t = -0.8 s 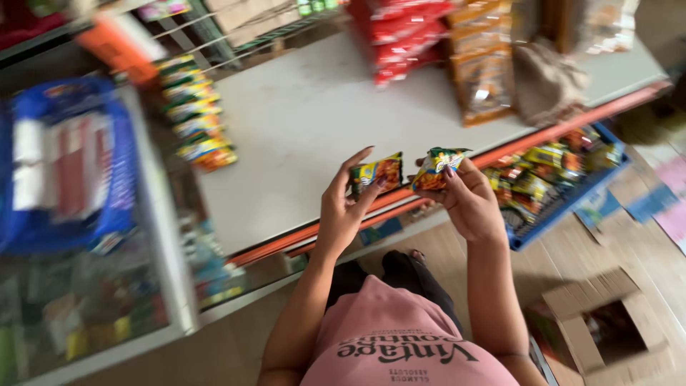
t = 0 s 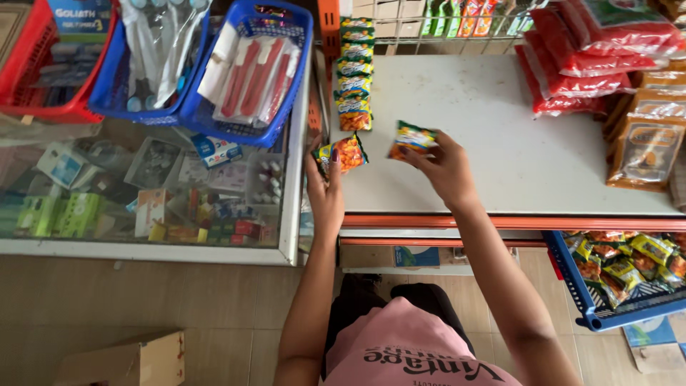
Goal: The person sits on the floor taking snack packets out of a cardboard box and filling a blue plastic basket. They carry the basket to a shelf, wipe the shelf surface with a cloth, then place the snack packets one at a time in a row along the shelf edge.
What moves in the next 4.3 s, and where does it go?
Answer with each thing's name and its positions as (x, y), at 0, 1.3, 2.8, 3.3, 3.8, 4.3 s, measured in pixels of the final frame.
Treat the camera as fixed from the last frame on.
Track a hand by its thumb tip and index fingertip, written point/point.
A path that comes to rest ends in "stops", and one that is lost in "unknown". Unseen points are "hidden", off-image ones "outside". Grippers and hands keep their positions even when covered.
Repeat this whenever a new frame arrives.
yellow-green snack packet: (341, 154) (351, 164) (355, 150) (350, 143) (350, 142) (348, 152)
yellow-green snack packet: (414, 142) (352, 126) stops
left hand: (335, 155)/(320, 135) (349, 167)/(327, 147) (334, 163)/(325, 137) (344, 172)/(329, 143) (350, 165)/(330, 136) (358, 174)/(328, 139)
right hand: (409, 153)/(414, 144) (403, 110)/(396, 104) (360, 159)/(371, 139) (357, 152)/(370, 123) (356, 161)/(368, 127) (364, 157)/(379, 125)

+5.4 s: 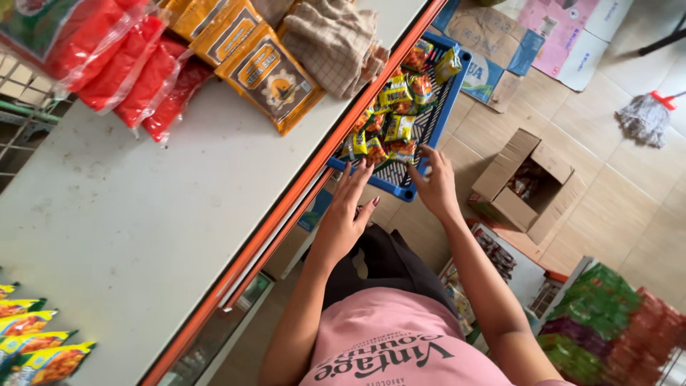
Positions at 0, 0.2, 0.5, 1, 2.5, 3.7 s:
yellow-green snack packet: (400, 134) (400, 134) (406, 129) (459, 158) (533, 238) (543, 240)
yellow-green snack packet: (375, 152) (375, 152) (375, 152) (404, 149) (511, 202) (512, 231)
left hand: (378, 200)/(372, 163) (383, 191)/(375, 156) (382, 181)/(374, 150) (411, 143)/(399, 132) (523, 216)/(523, 198) (511, 248)/(540, 205)
right hand: (406, 165)/(419, 140) (397, 138)/(409, 104) (405, 127)/(404, 107) (481, 157)/(471, 148) (535, 252)/(565, 239) (537, 249)/(566, 235)

